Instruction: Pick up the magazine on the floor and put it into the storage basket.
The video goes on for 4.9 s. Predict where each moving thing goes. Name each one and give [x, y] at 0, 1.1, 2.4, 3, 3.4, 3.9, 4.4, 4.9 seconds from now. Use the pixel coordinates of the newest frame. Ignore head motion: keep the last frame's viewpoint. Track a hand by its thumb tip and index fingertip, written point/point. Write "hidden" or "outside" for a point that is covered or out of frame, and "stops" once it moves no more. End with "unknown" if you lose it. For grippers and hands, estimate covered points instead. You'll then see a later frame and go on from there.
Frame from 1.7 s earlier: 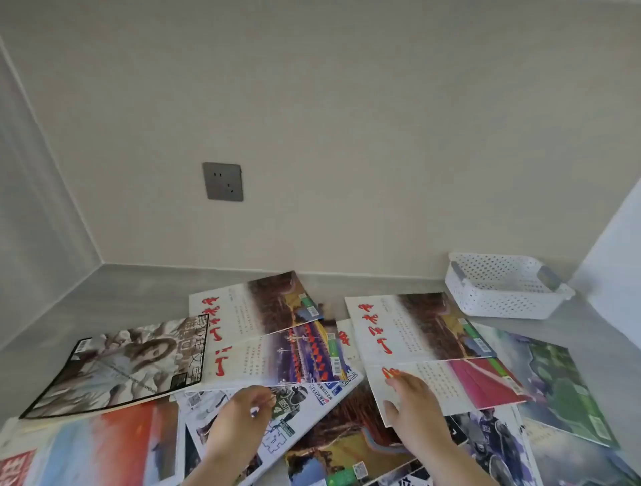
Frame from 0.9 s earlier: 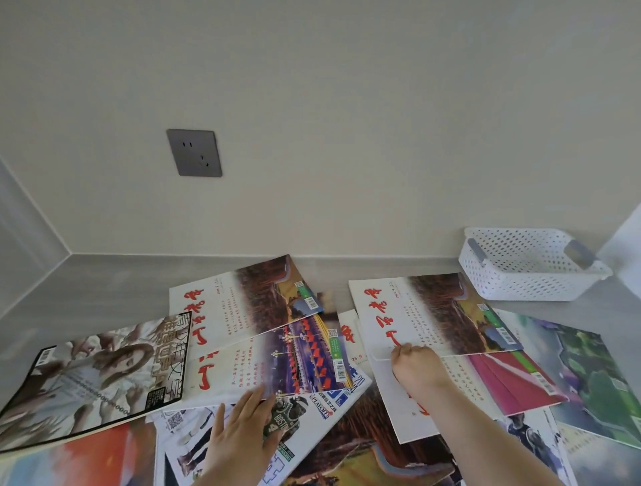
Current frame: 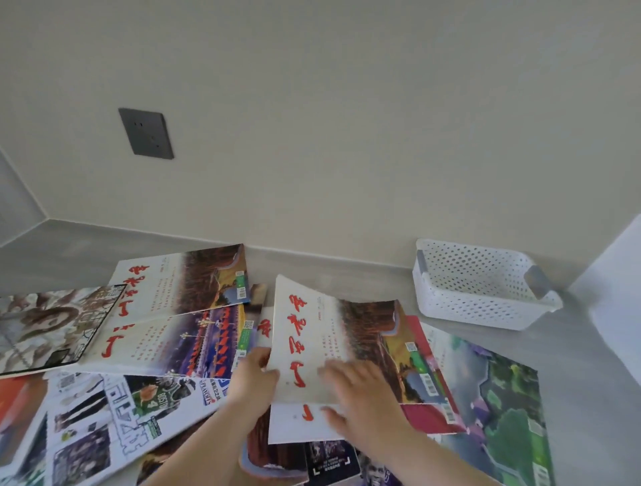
white magazine with brown forest cover: [346, 349] [536, 173] [490, 217] [490, 219] [500, 219] stops
white magazine with pink cover: [426, 413] [426, 413] [426, 413] [426, 413] [426, 413] [355, 377] [358, 378] [360, 339]
left hand: [272, 365]/[276, 345] [451, 156]/[438, 136] [438, 206]/[434, 206] [440, 216]/[427, 213] [394, 255]/[396, 254] [289, 389]/[277, 364] [282, 376]/[284, 376] [297, 325]/[301, 308]
right hand: [309, 417]/[311, 370] [581, 178]/[580, 173] [516, 238]/[525, 218] [520, 247]/[546, 234] [535, 280]/[555, 256] [385, 383]/[400, 352] [397, 396]/[399, 355] [399, 354]/[414, 326]

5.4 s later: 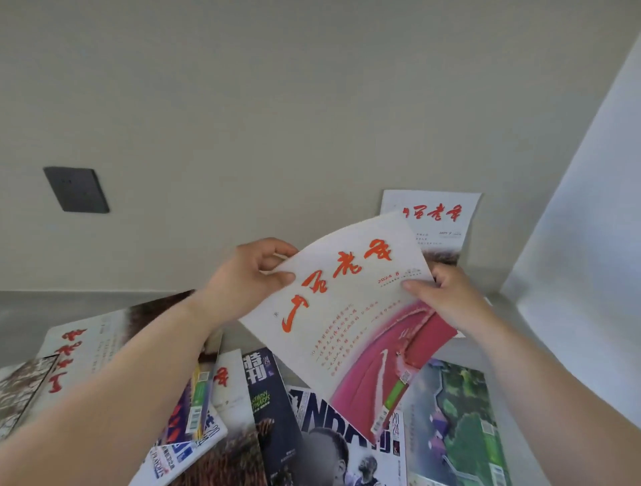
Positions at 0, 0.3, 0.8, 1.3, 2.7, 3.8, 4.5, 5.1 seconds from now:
white magazine with pink cover: [356, 319] [408, 246] [439, 219] [420, 251] [407, 260] stops
black-bordered magazine with woman on cover: [20, 391] hidden hidden hidden hidden outside outside [18, 401]
left hand: [293, 271]/[298, 260] [329, 206]/[328, 201] [394, 192]/[395, 190] [391, 221]/[393, 219] [284, 317]/[293, 311] outside outside [68, 324]/[85, 319]
right hand: [398, 281]/[397, 269] [458, 230]/[455, 221] [489, 214]/[485, 210] [461, 247]/[457, 240] [411, 274]/[422, 250] [138, 439]/[156, 392] [104, 439]/[138, 385] [90, 386]/[103, 352]

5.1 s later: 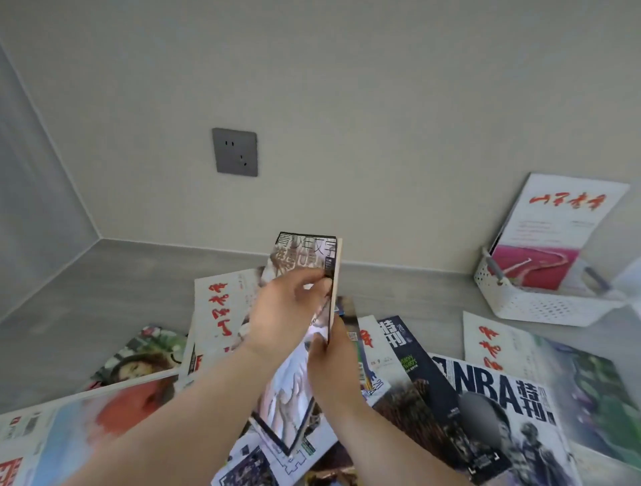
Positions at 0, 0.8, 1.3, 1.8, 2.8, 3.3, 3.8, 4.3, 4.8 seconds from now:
black-bordered magazine with woman on cover: [298, 336] [599, 245] [598, 232] [553, 245] stops
dark blue NBA magazine: [436, 391] [436, 391] [436, 391] [436, 391] [436, 391] [436, 391] [437, 403] [431, 403] [442, 385]
left hand: [322, 274]/[327, 272] [524, 234]/[548, 236] [550, 226]/[563, 228] [515, 236]/[512, 232] [501, 252]/[490, 245] [450, 420]/[413, 382] [458, 460]/[418, 399] [454, 438]/[393, 428] [432, 432]/[392, 391]
right hand: [317, 331]/[316, 303] outside/[635, 266] [636, 241]/[630, 248] [588, 251]/[580, 247] [594, 258]/[603, 235] [508, 397]/[490, 371] [470, 384]/[457, 376] [416, 343]/[418, 330] [425, 327]/[438, 340]

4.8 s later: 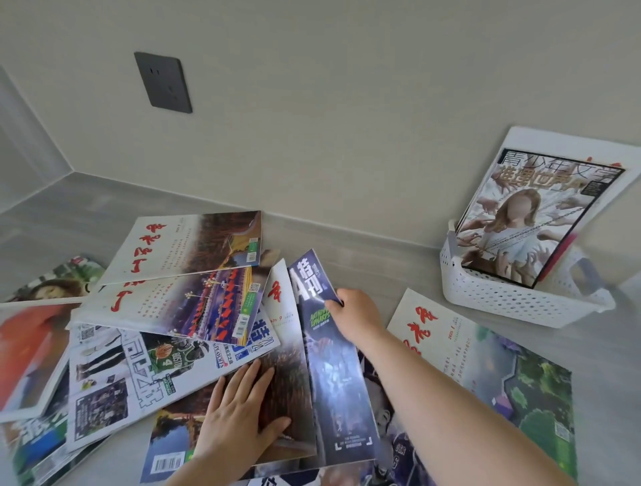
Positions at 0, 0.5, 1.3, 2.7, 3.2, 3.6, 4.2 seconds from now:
dark blue NBA magazine: [330, 361] [423, 333] [587, 168] [533, 211] stops
white NBA magazine with large 3: [391, 451] [391, 451] [391, 451] [391, 451] [391, 451] [461, 393] [411, 461]
left hand: [290, 405]/[272, 357] [322, 338]/[308, 315] [518, 164]/[517, 154] [488, 198]/[467, 187] [484, 217]/[464, 197] [365, 347]/[355, 322] [345, 378]/[331, 355]
right hand: [327, 297]/[334, 313] [459, 265]/[452, 270] outside [600, 226]/[603, 221] [586, 251]/[611, 229] [434, 375]/[453, 340] [422, 401]/[432, 358]

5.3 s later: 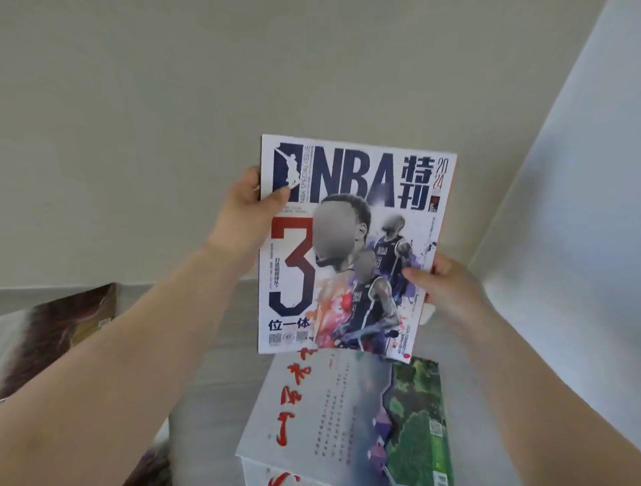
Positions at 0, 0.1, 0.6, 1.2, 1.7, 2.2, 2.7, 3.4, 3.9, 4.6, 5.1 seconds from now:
white NBA magazine with large 3: [351, 248] [371, 208] [394, 212] [384, 226] [378, 224] stops
white magazine with lotus pond cover: [351, 416] [351, 416] [351, 416] [351, 416] [351, 416] [351, 416] [353, 407] [353, 412] [346, 365] [428, 223] [404, 208]
left hand: [286, 189]/[289, 172] [305, 157]/[311, 140] [349, 186]/[356, 173] [331, 208]/[318, 193] [326, 223]/[318, 211] [325, 252]/[308, 229] [255, 442]/[250, 411] [270, 434]/[269, 417] [251, 369]/[261, 360] [354, 145]/[358, 139] [347, 162]/[350, 158]
right hand: [399, 271]/[398, 266] [417, 233]/[414, 224] [428, 227]/[425, 219] [422, 237]/[429, 218] [409, 242]/[417, 217] [415, 266]/[435, 236] [374, 431]/[385, 392] [374, 454]/[386, 412] [389, 413]/[420, 358] [483, 234]/[475, 221] [441, 221]/[439, 208]

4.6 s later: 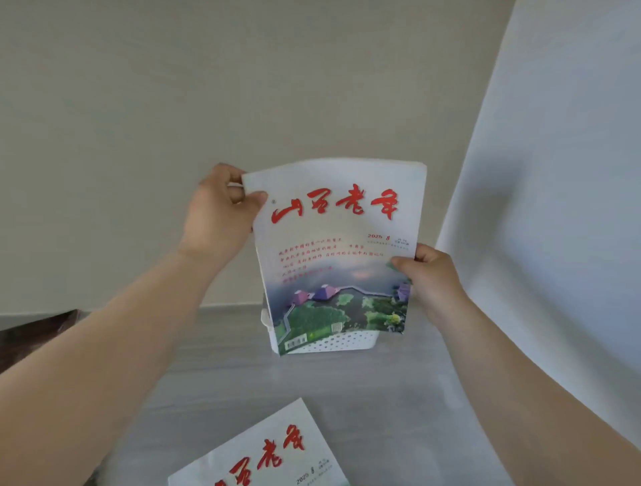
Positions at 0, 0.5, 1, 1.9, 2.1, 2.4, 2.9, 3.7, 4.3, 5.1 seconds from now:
white magazine with lotus pond cover: [339, 251] [335, 238] [323, 255] stops
white magazine with lotus pond cover: [270, 458] [270, 458] [270, 458] [270, 458] [270, 458] [270, 458] outside outside [304, 317] [322, 263]
left hand: [259, 186]/[253, 183] [277, 198]/[276, 195] [270, 216]/[269, 211] [280, 243]/[277, 230] [281, 246]/[281, 233] [270, 289]/[253, 271] outside [230, 469]/[244, 451] [231, 290]/[240, 279] [273, 238]/[277, 230]
right hand: [390, 261]/[384, 249] [371, 250]/[368, 238] [360, 263]/[356, 251] [353, 277]/[360, 255] [352, 277]/[360, 254] [356, 296]/[368, 262] outside [313, 482]/[339, 427] [364, 345]/[362, 355] [365, 269]/[359, 262]

